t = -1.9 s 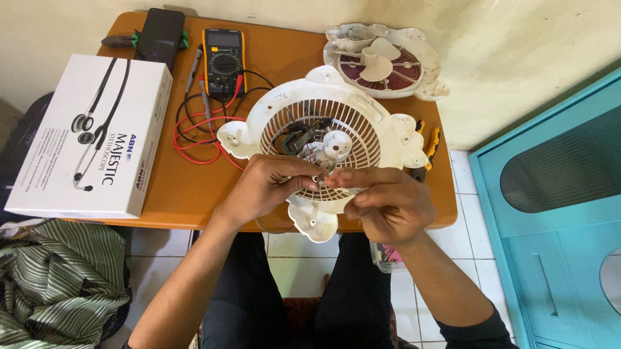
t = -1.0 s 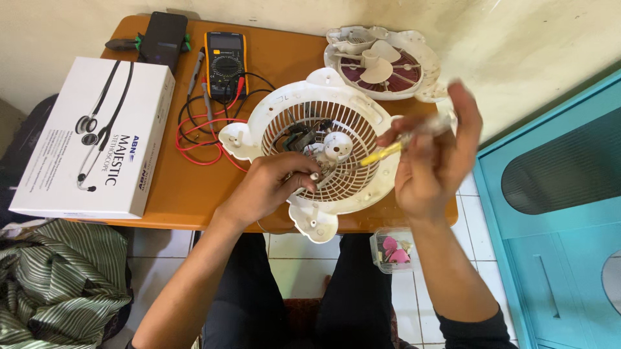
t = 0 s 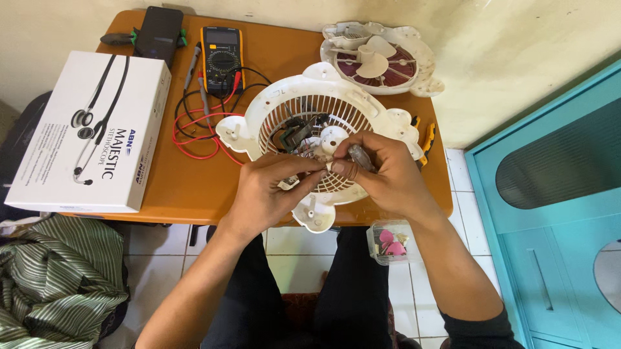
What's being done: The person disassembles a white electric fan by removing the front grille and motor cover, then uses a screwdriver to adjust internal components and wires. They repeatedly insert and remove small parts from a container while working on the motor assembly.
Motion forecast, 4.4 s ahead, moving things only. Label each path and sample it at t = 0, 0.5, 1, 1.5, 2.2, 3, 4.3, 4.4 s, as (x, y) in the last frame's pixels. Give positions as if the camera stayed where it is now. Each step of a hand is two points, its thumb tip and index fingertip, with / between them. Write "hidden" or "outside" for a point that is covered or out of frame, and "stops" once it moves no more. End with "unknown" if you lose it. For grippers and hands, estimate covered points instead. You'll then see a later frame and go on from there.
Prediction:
clear and yellow screwdriver: (359, 158) (426, 244) hidden hidden (468, 206) (302, 133) (294, 143) (292, 143)
small white plastic link: (325, 168) hidden hidden hidden (400, 218) hidden hidden hidden
left hand: (320, 176)/(319, 162) (379, 268)/(382, 257) (411, 256)/(408, 250) (403, 251)/(401, 247) (415, 215)/(417, 204) (283, 167)/(285, 157) (289, 175)/(284, 164) (291, 175)/(284, 162)
right hand: (334, 168)/(339, 158) (402, 258)/(401, 240) (425, 258)/(422, 243) (416, 257)/(414, 241) (496, 195)/(451, 183) (294, 146)/(297, 121) (299, 142)/(295, 134) (297, 142)/(290, 135)

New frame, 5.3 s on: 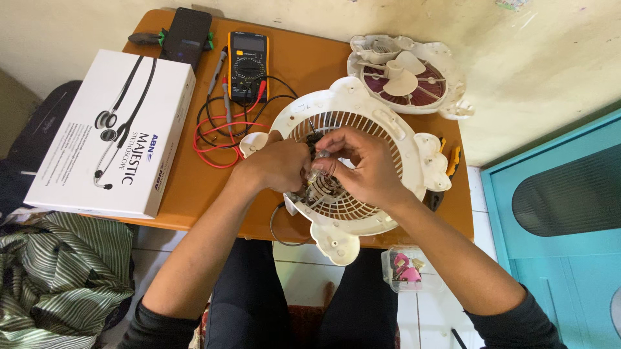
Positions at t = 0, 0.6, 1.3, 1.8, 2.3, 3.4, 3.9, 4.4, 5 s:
clear and yellow screwdriver: (319, 161) (309, 171) (310, 176) (310, 176) (312, 172) (314, 170) (315, 168) (314, 170) (312, 173)
left hand: (291, 187)/(300, 182) (291, 181)/(299, 177) (297, 194)/(299, 179) (302, 195)/(309, 177) (298, 199)/(301, 181) (299, 197)/(301, 177) (294, 191)/(295, 179) stops
right hand: (317, 164)/(319, 148) (309, 173)/(305, 150) (307, 171)/(309, 156) (307, 177)/(299, 159) (313, 173)/(306, 154) (317, 166)/(310, 150) (319, 168)/(315, 149) (320, 169)/(313, 151) (317, 172)/(308, 157)

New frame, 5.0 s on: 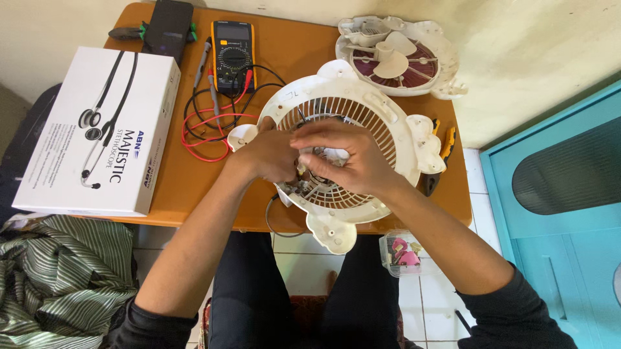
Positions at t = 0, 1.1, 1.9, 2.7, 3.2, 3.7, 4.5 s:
clear and yellow screwdriver: (303, 161) (306, 159) (308, 154) (307, 152) (311, 151) (317, 138) (366, 134)
left hand: (288, 178)/(292, 169) (287, 176)/(293, 169) (290, 182)/(287, 172) (287, 179)/(287, 170) (288, 182)/(287, 174) (297, 186)/(304, 175) (311, 154)/(317, 138)
right hand: (308, 160)/(298, 145) (310, 161)/(303, 141) (314, 150)/(307, 130) (312, 149)/(307, 129) (314, 145)/(307, 129) (322, 130)/(321, 105) (392, 137)/(409, 117)

